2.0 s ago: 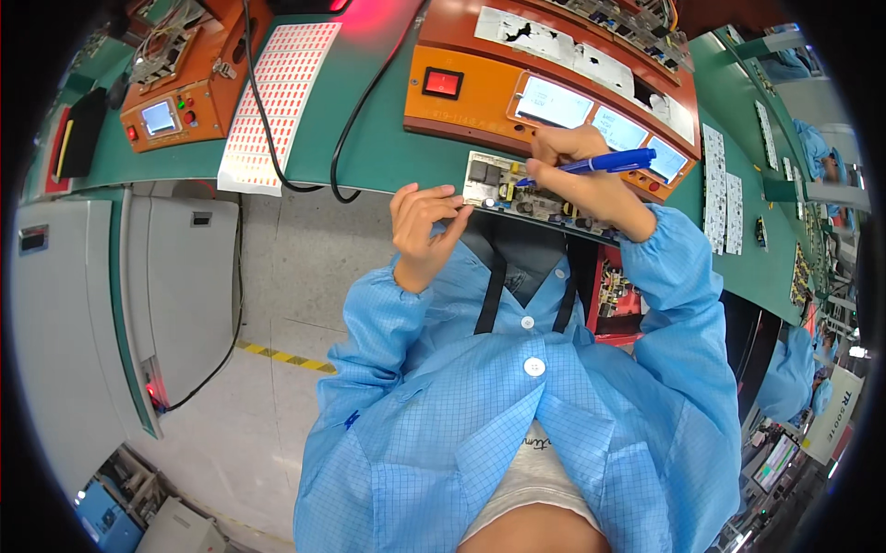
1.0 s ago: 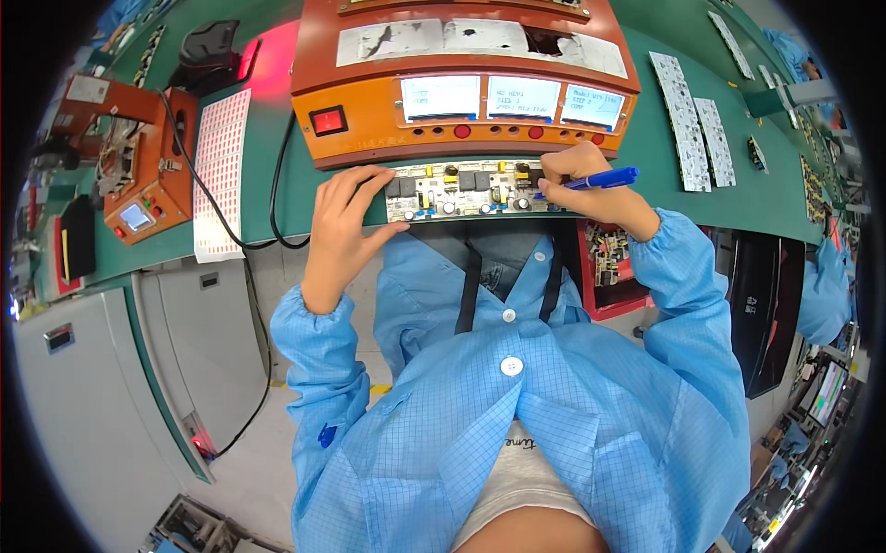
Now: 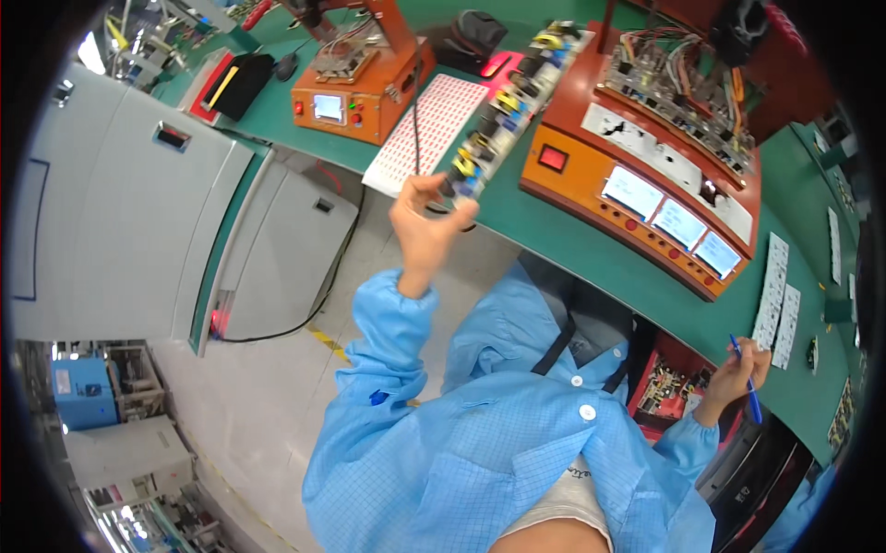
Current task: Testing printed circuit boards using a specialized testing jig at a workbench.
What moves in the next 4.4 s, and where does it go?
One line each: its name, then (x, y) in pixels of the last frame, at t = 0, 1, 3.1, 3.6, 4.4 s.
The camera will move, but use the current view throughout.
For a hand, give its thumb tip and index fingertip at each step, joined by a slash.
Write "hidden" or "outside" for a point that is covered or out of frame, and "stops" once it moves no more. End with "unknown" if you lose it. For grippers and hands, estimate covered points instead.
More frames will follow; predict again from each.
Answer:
blue pen: (748, 379) (738, 389) (729, 395) (726, 405) (713, 356)
long circuit board panel: (509, 111) (506, 79) (564, 24) (566, 11) (566, 11)
small jig clamp lever with red handle: hidden (256, 17) (256, 17) (256, 17) outside
left hand: (473, 204)/(445, 182) (467, 120)/(453, 133) (539, 30)/(533, 38) outside/(564, 6) (226, 1)/(225, 1)
right hand: (751, 346)/(746, 363) (742, 357)/(738, 375) (734, 363)/(728, 379) (735, 379)/(727, 394) (714, 318)/(710, 337)

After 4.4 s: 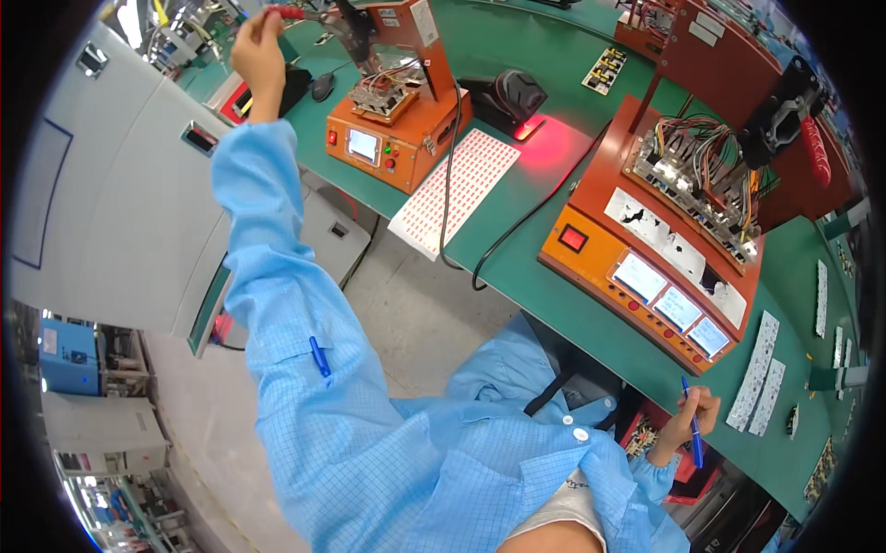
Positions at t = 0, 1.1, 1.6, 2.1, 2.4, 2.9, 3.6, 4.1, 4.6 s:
blue pen: (692, 422) (674, 467) (665, 473) (682, 496) (683, 466) (634, 362) (648, 344) (673, 363) (673, 364)
small square circuit board: (383, 100) (356, 104) (500, 218) (520, 229) stops
small square circuit board: hidden hidden (672, 460) (683, 478) (664, 445) (590, 403) (494, 237) (365, 136) (384, 99)
left hand: (275, 14)/(274, 12) (364, 111)/(347, 110) (494, 233)/(479, 214) (559, 301)/(558, 279) (637, 427)/(664, 406) (553, 406)/(595, 398) (474, 283)/(481, 244) (374, 142)/(358, 138) (392, 101)/(372, 101)
right hand: (697, 388)/(692, 405) (693, 449)/(682, 443) (674, 469)/(683, 469) (678, 486)/(687, 473) (682, 469)/(665, 414) (611, 359)/(577, 385) (656, 318)/(632, 339) (683, 339)/(660, 352) (683, 343)/(662, 354)

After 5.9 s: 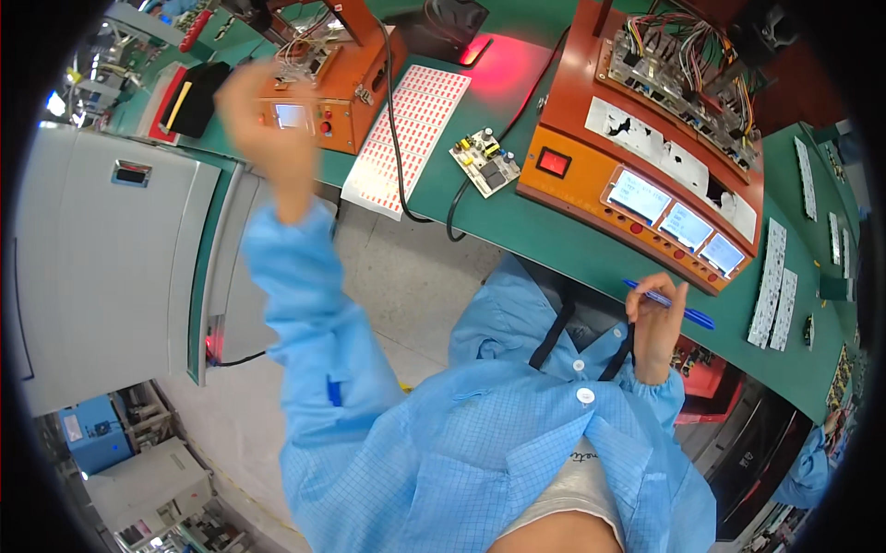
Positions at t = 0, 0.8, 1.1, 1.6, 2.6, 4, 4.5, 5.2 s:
blue pen: (670, 304) (572, 295) (556, 305) (632, 320) (664, 328) (754, 300) (748, 240) (755, 225)
small square circuit board: (485, 162) (496, 240) (495, 243) (497, 215) (480, 56) hidden hidden hidden
left hand: (313, 89)/(285, 77) (494, 276)/(487, 249) (497, 278)/(489, 250) (490, 250)/(483, 215) (469, 77)/(470, 54) outside unknown
right hand: (680, 278)/(642, 290) (533, 276)/(548, 274) (531, 279)/(544, 276) (602, 289)/(614, 296) (648, 295)/(654, 304) (761, 262)/(750, 261) (743, 212)/(743, 212) (749, 201)/(753, 200)

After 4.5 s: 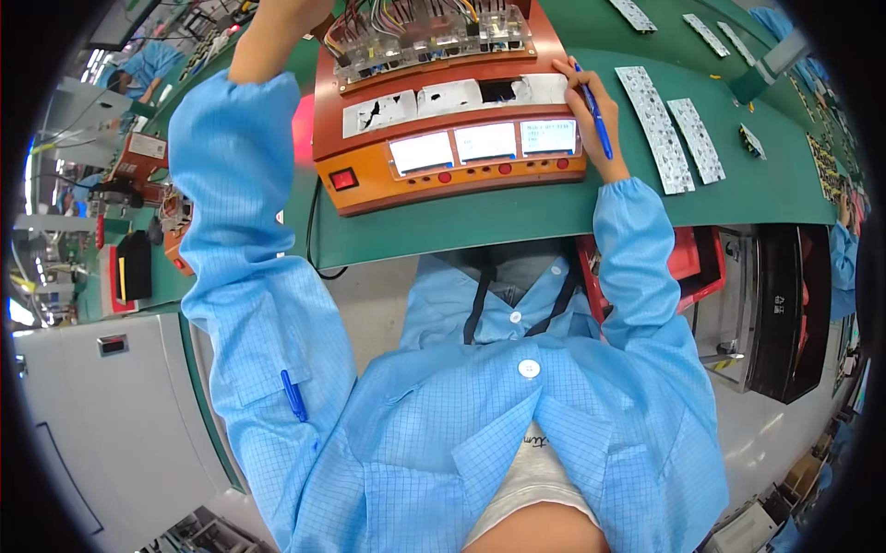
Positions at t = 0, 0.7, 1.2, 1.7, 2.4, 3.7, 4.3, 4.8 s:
blue pen: (594, 111) (593, 92) (572, 65) (588, 274) (609, 25) (596, 173) (581, 171) (574, 97)
long circuit board panel: (432, 58) (432, 58) (434, 46) (476, 227) stops
long circuit board panel: (631, 12) (631, 12) (631, 12) (631, 12) outside (513, 99) (480, 101) (452, 46)
right hand: (569, 90)/(571, 90) (570, 76)/(574, 71) (538, 64)/(541, 42) (566, 271)/(581, 253) (613, 25)/(624, 20) (575, 142)/(600, 142) (561, 147)/(581, 141) (555, 86)/(564, 64)

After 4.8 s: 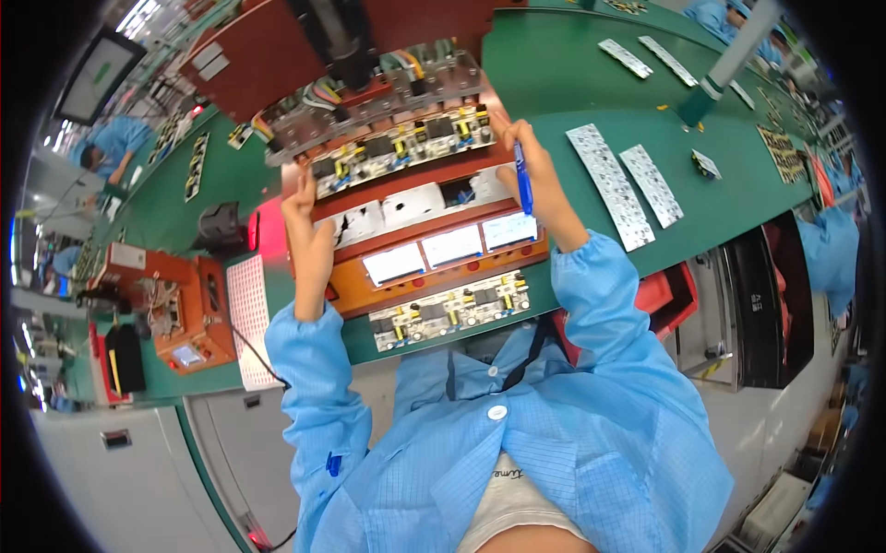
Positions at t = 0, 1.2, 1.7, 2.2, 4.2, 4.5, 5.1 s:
blue pen: (523, 177) hidden (416, 80) (408, 320) (476, 305) (474, 314) (487, 296)
long circuit board panel: (450, 311) (450, 311) (450, 311) (436, 320) (429, 315) stops
long circuit board panel: (401, 148) (384, 156) stops
left hand: (326, 222)/(312, 199) (333, 292)/(312, 279) (355, 369)/(341, 365) (394, 346)/(380, 348) unknown

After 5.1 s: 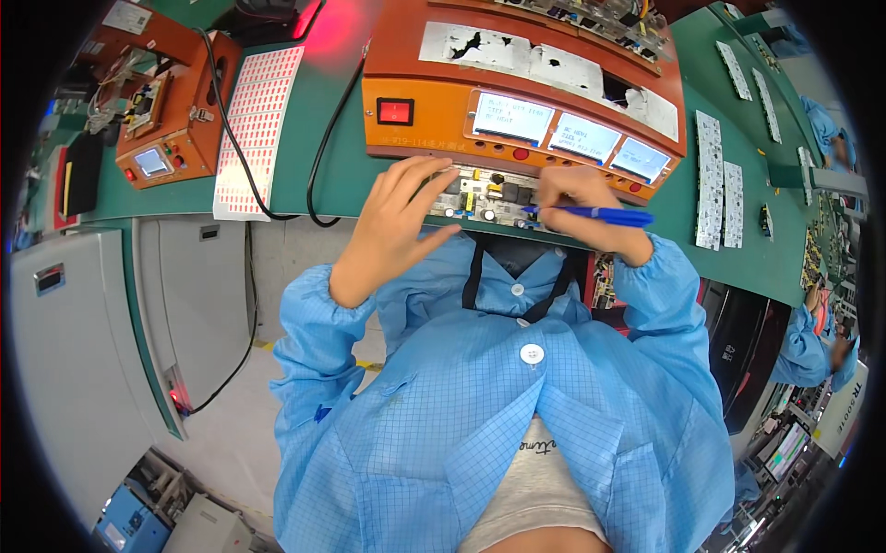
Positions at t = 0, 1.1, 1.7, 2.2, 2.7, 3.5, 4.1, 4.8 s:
blue pen: (592, 213) (694, 265) (686, 272) (681, 271) (679, 272) (681, 272) (679, 274) (669, 290)
long circuit board panel: (501, 199) (492, 204) (300, 49) (312, 53) (314, 22) outside outside outside
left hand: (445, 220)/(451, 177) (393, 257)/(393, 243) (289, 117)/(286, 133) (298, 117)/(272, 135) (299, 77)/(278, 101) (317, 30)/(284, 52) (323, 13)/(299, 36) outside
right hand: (545, 220)/(557, 213) (678, 237)/(681, 244) (675, 244)/(678, 250) (668, 244)/(672, 249) (667, 245)/(670, 249) (669, 244)/(669, 248) (665, 245)/(669, 250) (660, 261)/(663, 268)

